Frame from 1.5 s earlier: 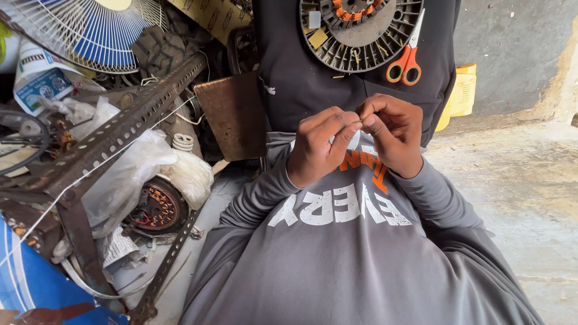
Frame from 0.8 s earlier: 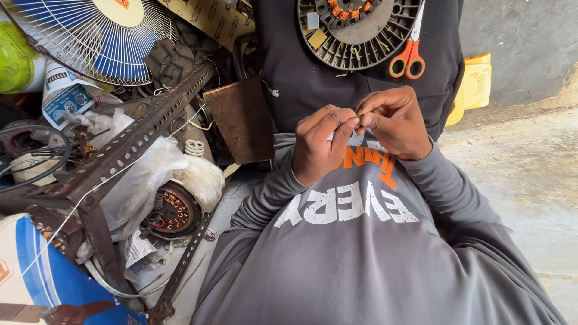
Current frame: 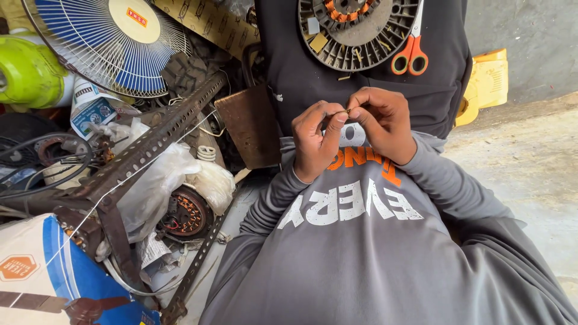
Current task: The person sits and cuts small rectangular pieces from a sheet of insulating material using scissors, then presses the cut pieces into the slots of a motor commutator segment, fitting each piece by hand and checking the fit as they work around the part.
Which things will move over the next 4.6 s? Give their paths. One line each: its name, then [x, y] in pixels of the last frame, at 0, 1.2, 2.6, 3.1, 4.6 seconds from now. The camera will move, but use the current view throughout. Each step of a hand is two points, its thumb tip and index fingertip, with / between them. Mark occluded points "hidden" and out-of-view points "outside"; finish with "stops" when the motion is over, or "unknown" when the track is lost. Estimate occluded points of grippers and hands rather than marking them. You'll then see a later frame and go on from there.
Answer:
small folded insulation piece: [348, 112] [350, 119] [338, 121] [345, 127] [339, 130]
left hand: [345, 113]/[343, 113] [343, 110]/[348, 117] [331, 123]/[332, 125] [339, 129]/[336, 124] [338, 130]/[334, 126]
right hand: [351, 110]/[352, 114] [356, 118]/[360, 115] [347, 118]/[344, 115] [355, 123]/[350, 120] [344, 129]/[342, 127]

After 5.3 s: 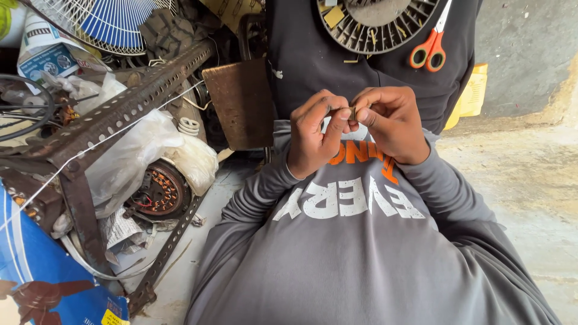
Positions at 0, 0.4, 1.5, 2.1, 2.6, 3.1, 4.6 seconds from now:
copper-wound stator with shaft and round cover: [377, 9] [377, 9] [377, 9] [377, 9] [377, 9] [377, 9] outside
small folded insulation piece: [353, 113] [356, 111] [353, 107] [355, 103] [344, 78] [337, 36] hidden
left hand: [348, 107]/[348, 111] [354, 104]/[354, 107] [344, 96]/[349, 100] [351, 100]/[348, 99] [337, 75]/[336, 74] [337, 45]/[331, 50] [343, 2]/outside
right hand: [359, 112]/[354, 113] [360, 110]/[355, 111] [366, 95]/[348, 99] [363, 103]/[366, 103] [359, 83]/[357, 84] [341, 43]/[339, 31] outside

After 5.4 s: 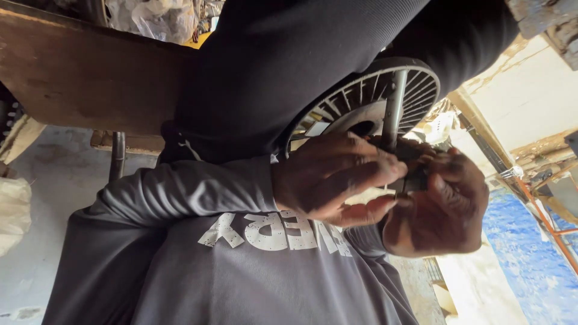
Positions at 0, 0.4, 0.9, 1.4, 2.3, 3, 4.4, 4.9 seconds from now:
orange-handled scissors: [375, 167] [375, 167] [375, 167] [375, 167] [375, 167] [375, 167] [375, 167] [393, 187]
copper-wound stator with shaft and round cover: [397, 153] [399, 152] [398, 153] [402, 153] [400, 156] [384, 137] [426, 141] [426, 141]
left hand: [392, 205]/[401, 169] [393, 203]/[373, 194] [398, 203]/[375, 191] [392, 211]/[396, 200] [409, 210]/[432, 166] [427, 188]/[443, 149] [360, 178]/[354, 164] [358, 181]/[361, 171]
right hand: [406, 188]/[435, 174] [406, 192]/[441, 187] [408, 191]/[439, 188] [417, 200]/[451, 195] [415, 187]/[443, 186] [445, 181]/[458, 170] [375, 211]/[412, 198] [384, 215]/[399, 209]

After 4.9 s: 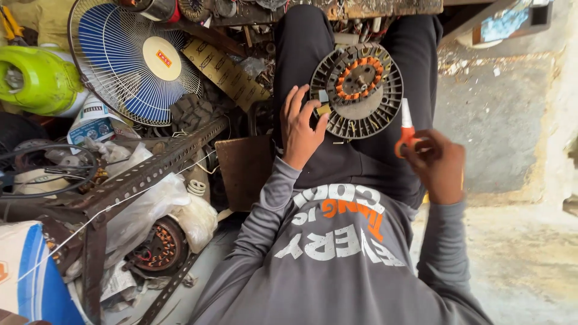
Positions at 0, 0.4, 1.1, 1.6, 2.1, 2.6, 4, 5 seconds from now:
orange-handled scissors: [407, 135] [384, 136] [381, 124] stops
small flat tan insulation rectangle: [322, 110] [324, 106] hidden hidden [308, 111] [342, 138] [354, 149] [353, 148]
tan printed insulation sheet: hidden hidden outside outside [405, 4] [367, 142] [360, 158] [358, 158]
left hand: [326, 115]/[318, 106] [325, 113]/[318, 107] [321, 105]/[316, 106] [313, 102]/[307, 107] [308, 116]/[306, 115] [346, 143]/[334, 142] [351, 151]/[345, 133] [348, 148]/[340, 129]
right hand: [402, 152]/[412, 141] [391, 146]/[395, 134] outside outside [419, 13]/[421, 12] [373, 152]/[379, 144] [365, 152]/[371, 138] [363, 151]/[370, 139]

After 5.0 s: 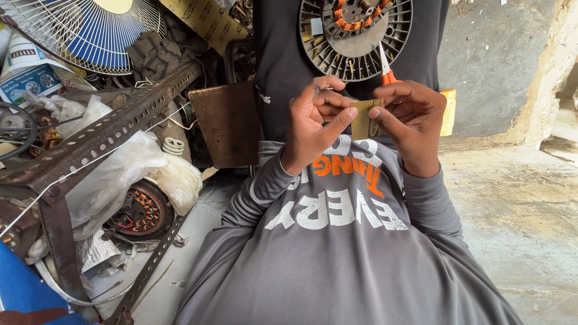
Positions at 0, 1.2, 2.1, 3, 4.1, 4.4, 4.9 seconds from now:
orange-handled scissors: [387, 74] [387, 74] [387, 74] [387, 74] [396, 71] [398, 72] [416, 144]
tan printed insulation sheet: [365, 119] [364, 122] [362, 123] [363, 126] [343, 105] [339, 103] [333, 102]
left hand: [352, 108]/[343, 85] [352, 108]/[342, 82] [351, 109]/[342, 84] [359, 112]/[354, 120] [332, 89]/[326, 108] [327, 85]/[326, 103] [323, 85]/[320, 99]
right hand: [371, 110]/[379, 95] [366, 112]/[372, 108] [366, 113]/[372, 107] [366, 115]/[371, 110] [387, 88]/[399, 67] [400, 84]/[406, 73] [424, 143]/[414, 121]

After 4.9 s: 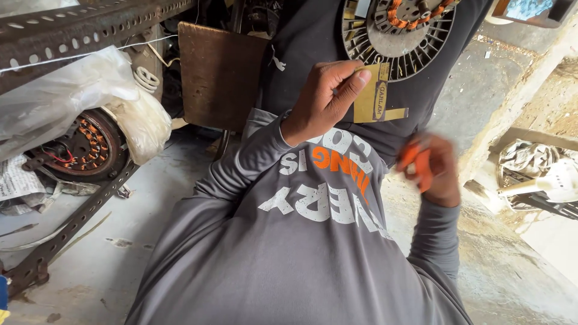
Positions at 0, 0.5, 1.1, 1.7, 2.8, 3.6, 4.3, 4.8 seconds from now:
orange-handled scissors: [418, 164] [373, 145] [373, 144] [372, 142] [371, 138] [378, 131] [381, 133] [397, 105]
tan printed insulation sheet: [371, 94] [369, 95] [367, 94] [365, 94] [361, 98] [364, 106] [365, 111] [355, 87]
left hand: [368, 72]/[352, 86] [365, 72]/[344, 89] [364, 71]/[349, 87] [363, 72]/[344, 88] [361, 78]/[353, 89] [365, 88]/[358, 95] [365, 92]/[354, 105] [354, 64]/[341, 81]
right hand: [420, 166]/[418, 142] [362, 170]/[360, 143] [364, 168]/[358, 146] [364, 166]/[363, 142] [360, 161]/[356, 141] [366, 157]/[362, 138] [373, 149]/[366, 132] [383, 120]/[384, 111]

